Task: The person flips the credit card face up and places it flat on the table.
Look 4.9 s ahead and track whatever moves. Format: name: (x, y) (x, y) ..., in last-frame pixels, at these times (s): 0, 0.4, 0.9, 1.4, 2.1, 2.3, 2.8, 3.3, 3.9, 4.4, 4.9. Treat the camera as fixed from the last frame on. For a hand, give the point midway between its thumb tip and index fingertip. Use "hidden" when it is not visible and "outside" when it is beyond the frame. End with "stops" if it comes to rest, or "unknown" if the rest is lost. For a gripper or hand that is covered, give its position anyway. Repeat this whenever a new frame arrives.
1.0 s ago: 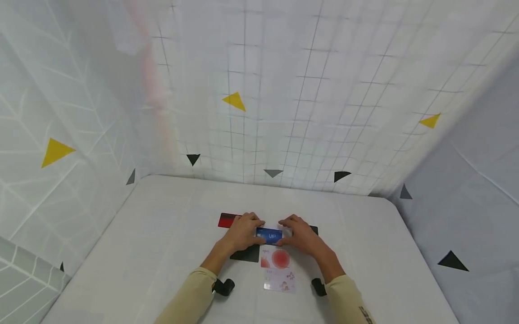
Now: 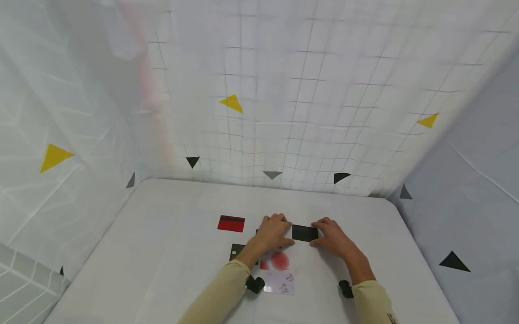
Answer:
black VIP card: (305, 233) (304, 233) (305, 230) (305, 230) (305, 233) (306, 235) (304, 236) (299, 236) (283, 237) (273, 238) (275, 239)
left hand: (298, 234) (300, 232) (301, 230) (300, 230) (301, 232) (302, 233) (299, 234) (294, 235) (278, 237) (267, 239) (269, 239)
right hand: (317, 235) (316, 235) (317, 234) (316, 233) (317, 235) (317, 236) (314, 238) (309, 238) (292, 240) (283, 240) (284, 241)

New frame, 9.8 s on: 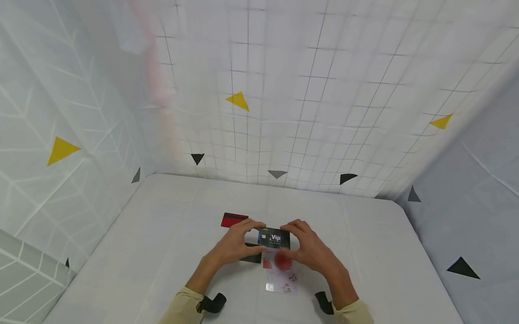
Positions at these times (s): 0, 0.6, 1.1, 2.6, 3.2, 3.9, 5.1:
black VIP card: (274, 238) (276, 238) (281, 239) (307, 245) stops
left hand: (272, 239) (271, 240) (275, 240) (302, 245) (302, 245) (297, 238) (234, 223)
right hand: (285, 241) (289, 242) (294, 243) (319, 249) (319, 250) (311, 243) (257, 225)

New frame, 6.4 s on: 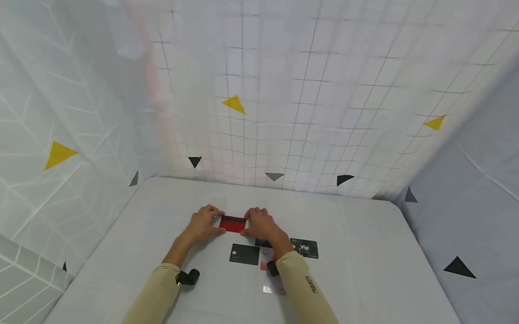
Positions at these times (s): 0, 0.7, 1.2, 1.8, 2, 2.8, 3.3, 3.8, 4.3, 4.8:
red VIP card: (233, 224) (232, 224) (232, 225) (246, 226) (254, 227) (274, 234) stops
left hand: (229, 222) (230, 224) (230, 224) (244, 225) (251, 227) (270, 233) (271, 235) (271, 237) (273, 241) (274, 244)
right hand: (249, 226) (248, 226) (248, 227) (260, 229) (268, 230) (288, 238) (290, 238) (289, 236) (288, 235) (284, 235)

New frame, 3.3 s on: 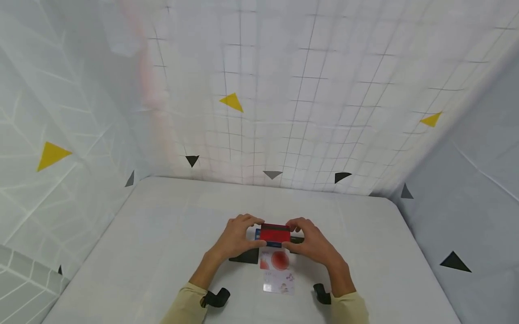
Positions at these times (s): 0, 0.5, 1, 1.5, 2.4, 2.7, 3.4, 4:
left hand: (271, 233) (270, 235) (272, 240) (274, 242) (278, 243) (276, 240) (275, 234) (276, 235)
right hand: (290, 236) (289, 235) (288, 233) (283, 233) (277, 235) (278, 233) (277, 234) (276, 237)

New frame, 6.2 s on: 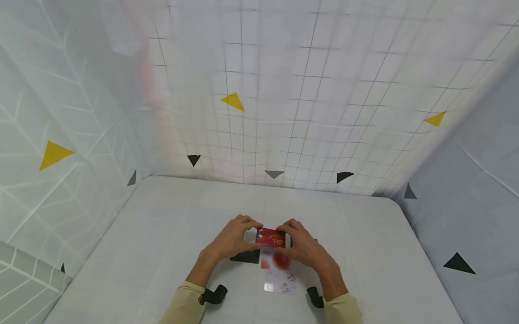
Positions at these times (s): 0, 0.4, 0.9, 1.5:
red VIP card: (272, 238) (261, 235) (246, 226) (243, 226)
left hand: (267, 237) (258, 235) (242, 228) (238, 227)
right hand: (281, 241) (271, 239) (255, 230) (251, 229)

